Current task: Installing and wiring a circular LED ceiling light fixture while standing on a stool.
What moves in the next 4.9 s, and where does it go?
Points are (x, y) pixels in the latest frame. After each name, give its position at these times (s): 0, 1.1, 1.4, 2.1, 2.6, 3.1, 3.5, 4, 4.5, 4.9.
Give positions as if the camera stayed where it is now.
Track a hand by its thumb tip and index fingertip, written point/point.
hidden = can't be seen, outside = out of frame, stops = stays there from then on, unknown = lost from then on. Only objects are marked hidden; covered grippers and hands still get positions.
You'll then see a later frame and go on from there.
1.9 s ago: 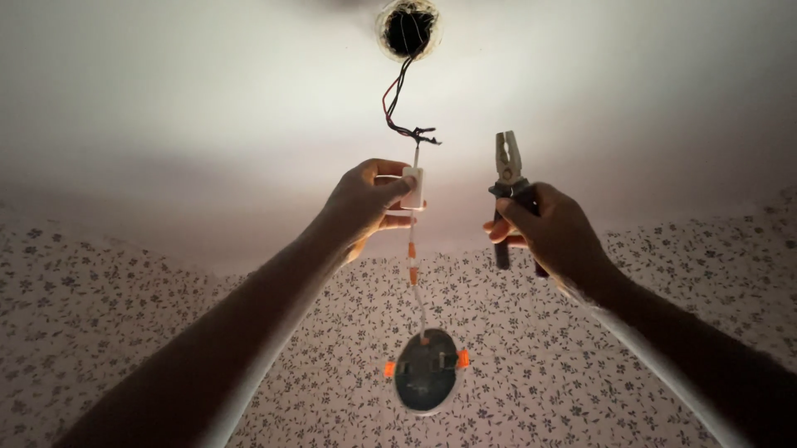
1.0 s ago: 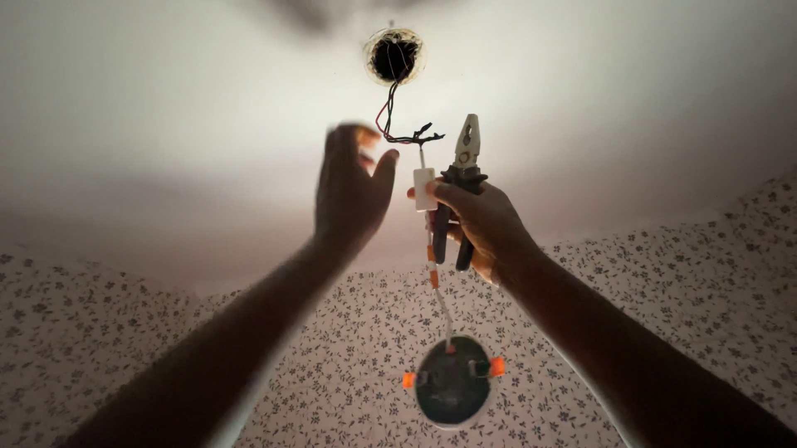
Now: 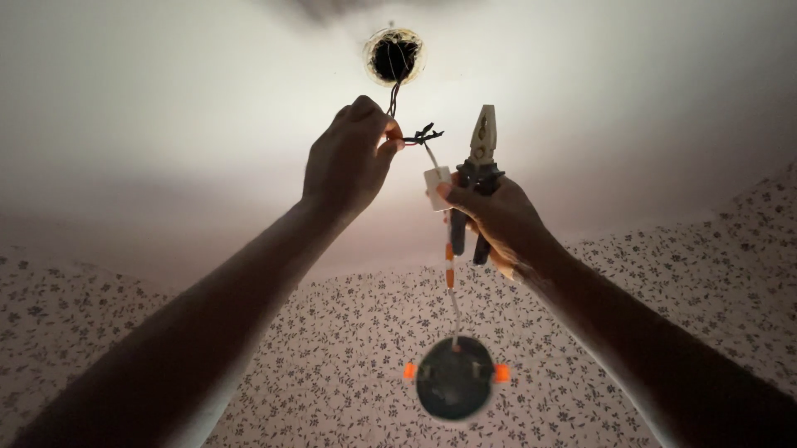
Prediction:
round LED ceiling light with orange clips and attached driver: (455, 378) (447, 371) (536, 350) (470, 393) (445, 413) (499, 375) (516, 394) (469, 421) (448, 430) (439, 430)
combination pliers with dark handles: (479, 173) (479, 191) (489, 176) (473, 207) (479, 220) (500, 205) (493, 218) (479, 231) (481, 230) (487, 227)
red and black electrical wires: (392, 118) (389, 144) (387, 146) (384, 148) (389, 144) (388, 147) stops
left hand: (402, 145)/(391, 142) (396, 179)/(391, 175) (392, 189)/(389, 185) (396, 189)/(388, 177) (392, 183)/(391, 179) stops
right hand: (443, 190)/(445, 191) (447, 207)/(456, 208) (454, 197)/(464, 198) (444, 220)/(450, 228) (447, 222)/(447, 238) (466, 229)/(471, 219) (462, 238)/(469, 229) (446, 248)/(448, 243) (447, 245)/(449, 243) (455, 236)/(455, 247)

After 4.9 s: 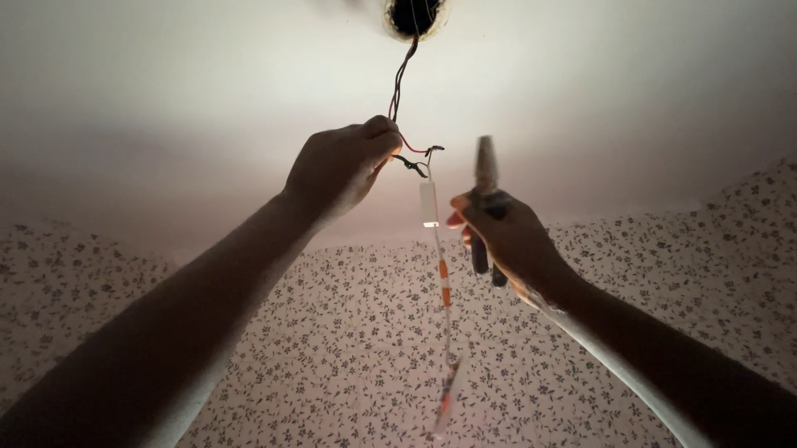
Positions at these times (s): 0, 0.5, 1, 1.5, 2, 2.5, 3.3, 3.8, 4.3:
round LED ceiling light with orange clips and attached driver: (448, 398) (448, 398) (448, 398) (448, 398) (448, 398) (448, 398) (448, 398) (448, 398) (461, 412)
combination pliers with dark handles: (488, 202) (505, 201) (490, 199) (478, 190) (474, 184) (484, 194) (468, 185) (462, 179) (473, 187)
left hand: (390, 153)/(392, 147) (399, 156)/(396, 151) (391, 155)/(401, 153) (391, 153)/(395, 145) (395, 154)/(397, 148) (397, 157)/(397, 156) (395, 162)/(394, 161) (394, 162)/(393, 161) (403, 165)/(401, 160)
right hand: (456, 209)/(453, 221) (481, 217)/(487, 225) (485, 220)/(494, 217) (470, 207)/(484, 216) (472, 198)/(488, 196) (478, 214)/(489, 217) (472, 196)/(483, 195) (466, 193)/(479, 191) (471, 197)/(488, 200)

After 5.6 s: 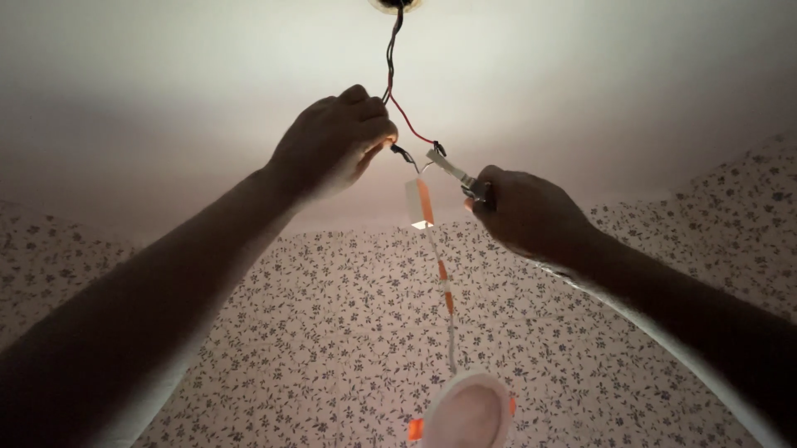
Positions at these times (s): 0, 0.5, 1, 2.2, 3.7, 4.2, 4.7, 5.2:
round LED ceiling light with orange clips and attached driver: (467, 417) (414, 415) (476, 418) outside (355, 433) (502, 434) (386, 445) outside
combination pliers with dark handles: (474, 188) (467, 185) (477, 181) (518, 242) (492, 207) (445, 207) (465, 215) (511, 328)
red and black electrical wires: (389, 91) (390, 86) (401, 91) (427, 111) (391, 87) (391, 96) (399, 91) (366, 95)
left hand: (390, 146)/(390, 140) (389, 131)/(387, 118) (407, 122)/(406, 113) (420, 102)/(422, 102) (380, 134)/(384, 126) (391, 140)/(389, 131) (396, 131)/(407, 124) (353, 108)/(362, 106)
right hand: (473, 202)/(490, 207) (464, 199)/(481, 201) (475, 194)/(489, 197) (509, 260)/(525, 267) (470, 222)/(471, 222) (443, 223)/(458, 220) (458, 240)/(475, 250) (518, 341)/(531, 347)

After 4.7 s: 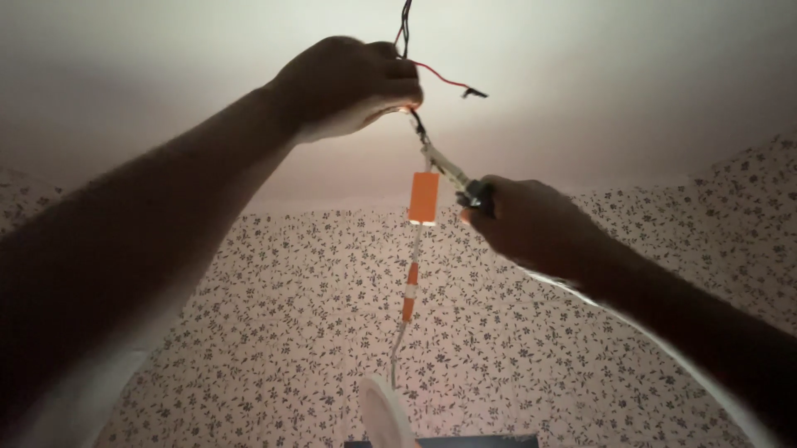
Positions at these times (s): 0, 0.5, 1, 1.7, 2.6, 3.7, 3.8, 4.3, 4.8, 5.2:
round LED ceiling light with orange clips and attached driver: (386, 417) outside outside outside outside outside outside outside outside outside
combination pliers with dark handles: (471, 192) (514, 307) (501, 373) outside outside outside outside outside outside outside
red and black electrical wires: (406, 59) (371, 64) hidden hidden hidden hidden hidden hidden hidden hidden
left hand: (402, 103)/(413, 95) (357, 77)/(366, 76) (322, 126)/(313, 133) outside outside outside outside outside outside outside
right hand: (463, 217)/(480, 228) (520, 320)/(534, 326) (501, 387)/(527, 395) outside outside outside outside outside outside outside

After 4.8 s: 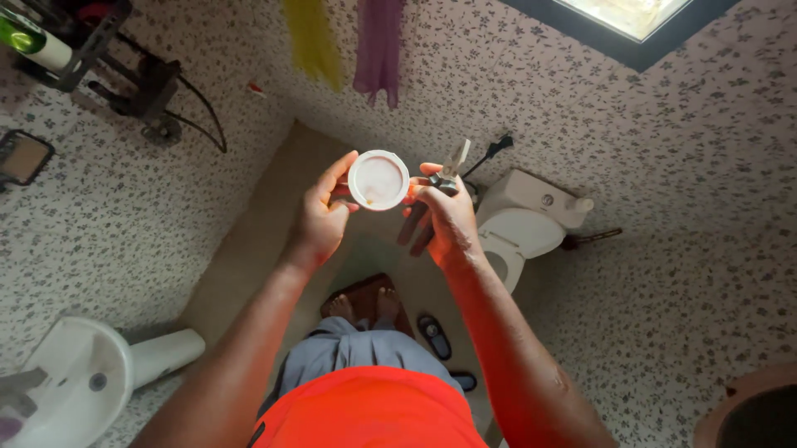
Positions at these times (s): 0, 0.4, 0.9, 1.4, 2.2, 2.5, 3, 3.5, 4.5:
round LED ceiling light with orange clips and attached driver: (377, 180) (366, 173) (349, 183) (351, 199) (356, 204) (355, 204) (355, 204) (353, 202) (348, 202)
combination pliers with dark handles: (443, 183) (429, 185) (412, 192) (405, 203) (408, 211) stops
left hand: (349, 201)/(355, 155) (351, 184)/(338, 180) (324, 178)/(333, 185) (351, 201)/(339, 190) (329, 190)/(345, 193) (326, 188)/(344, 190) (321, 184)/(345, 193) (307, 179)/(341, 190) (345, 196)/(347, 190)
right hand: (418, 191)/(425, 168) (416, 180)/(410, 172) (388, 196)/(388, 192) (379, 207)/(382, 203) (384, 215)/(385, 211) (385, 215)/(386, 210) (384, 216)/(385, 211) stops

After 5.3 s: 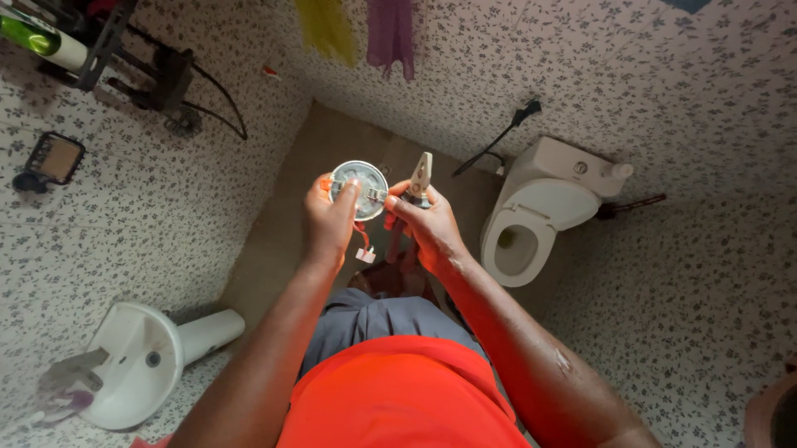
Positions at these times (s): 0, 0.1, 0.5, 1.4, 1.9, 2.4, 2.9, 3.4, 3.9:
round LED ceiling light with orange clips and attached driver: (357, 190) (355, 190) (355, 190) (379, 192) (383, 204) (403, 177) (404, 164) (404, 206) (399, 211)
combination pliers with dark handles: (416, 197) (414, 194) (414, 188) (402, 167) (409, 179) (430, 172) (430, 162) (388, 237) hidden
left hand: (354, 181)/(356, 181) (350, 180)/(352, 178) (348, 180)/(351, 179) (375, 180)/(380, 180) (383, 193)/(386, 195) (361, 168)/(360, 168) (406, 166)/(404, 157) (406, 205)/(397, 186) (404, 209)/(393, 194)
right hand: (391, 199)/(393, 194) (389, 198)/(391, 193) (393, 194)/(393, 189) (398, 177)/(394, 168) (404, 179)/(398, 178) (421, 168)/(415, 163) (426, 164)/(422, 156) (430, 195)/(420, 176) (428, 207)/(429, 195)

